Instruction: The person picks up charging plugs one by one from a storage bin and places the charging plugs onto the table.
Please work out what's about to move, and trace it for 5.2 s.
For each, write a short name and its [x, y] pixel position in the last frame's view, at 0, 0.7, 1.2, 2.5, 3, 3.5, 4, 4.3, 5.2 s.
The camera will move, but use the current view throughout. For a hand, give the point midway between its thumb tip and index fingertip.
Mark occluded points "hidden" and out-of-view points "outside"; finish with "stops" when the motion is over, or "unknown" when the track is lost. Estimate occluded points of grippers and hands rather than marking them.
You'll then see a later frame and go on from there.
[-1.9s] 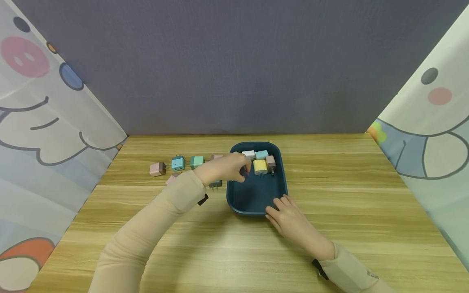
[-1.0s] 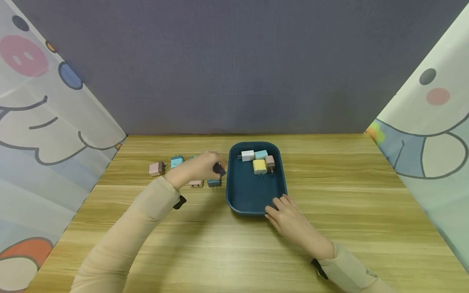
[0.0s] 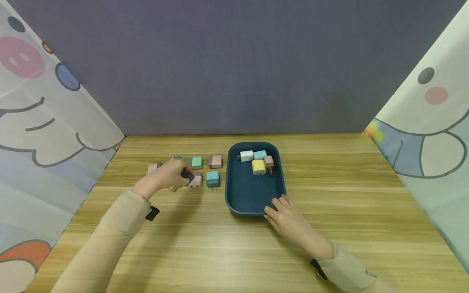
dark navy charging plug: [188, 174] [172, 174] [164, 176] [153, 183] stops
left hand: [188, 180] [171, 180] [160, 180] [151, 185] [153, 186] [155, 186] [155, 183] [159, 176] [221, 169]

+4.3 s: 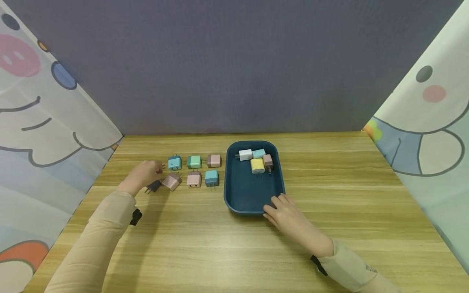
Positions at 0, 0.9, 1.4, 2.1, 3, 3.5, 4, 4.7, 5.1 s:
left hand: [158, 175] [219, 169] [244, 163] [260, 161] [261, 166] [262, 169] [263, 171] stops

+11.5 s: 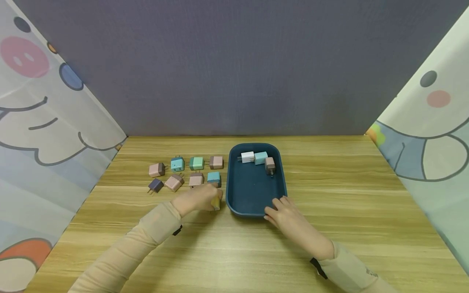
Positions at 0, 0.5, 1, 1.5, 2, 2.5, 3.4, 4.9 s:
left hand: [215, 209] [215, 209] [216, 205] [223, 187] [234, 177] [246, 170] [268, 166] [274, 163]

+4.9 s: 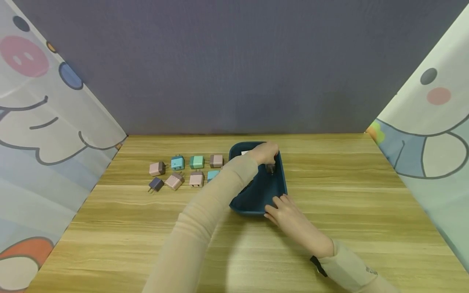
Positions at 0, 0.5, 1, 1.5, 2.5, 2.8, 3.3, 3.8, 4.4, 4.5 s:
pink and grey charging plug: [270, 165] [270, 165] [271, 166] [269, 166] [269, 168] [269, 168] [268, 169] [265, 171] [254, 170] [253, 170]
left hand: [274, 161] [276, 167] [276, 169] [273, 170] [274, 169] [274, 168] [272, 171] [267, 174] [256, 171] [255, 170]

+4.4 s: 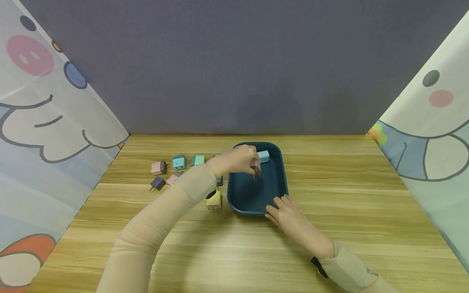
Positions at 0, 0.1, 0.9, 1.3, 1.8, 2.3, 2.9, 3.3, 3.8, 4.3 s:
pink and grey charging plug: [256, 170] [254, 169] [238, 167] [226, 170] [216, 175] [208, 183] [200, 192] [198, 196] [199, 198] [199, 199]
left hand: [258, 171] [257, 170] [239, 170] [226, 173] [215, 178] [205, 186] [196, 195] [195, 200] stops

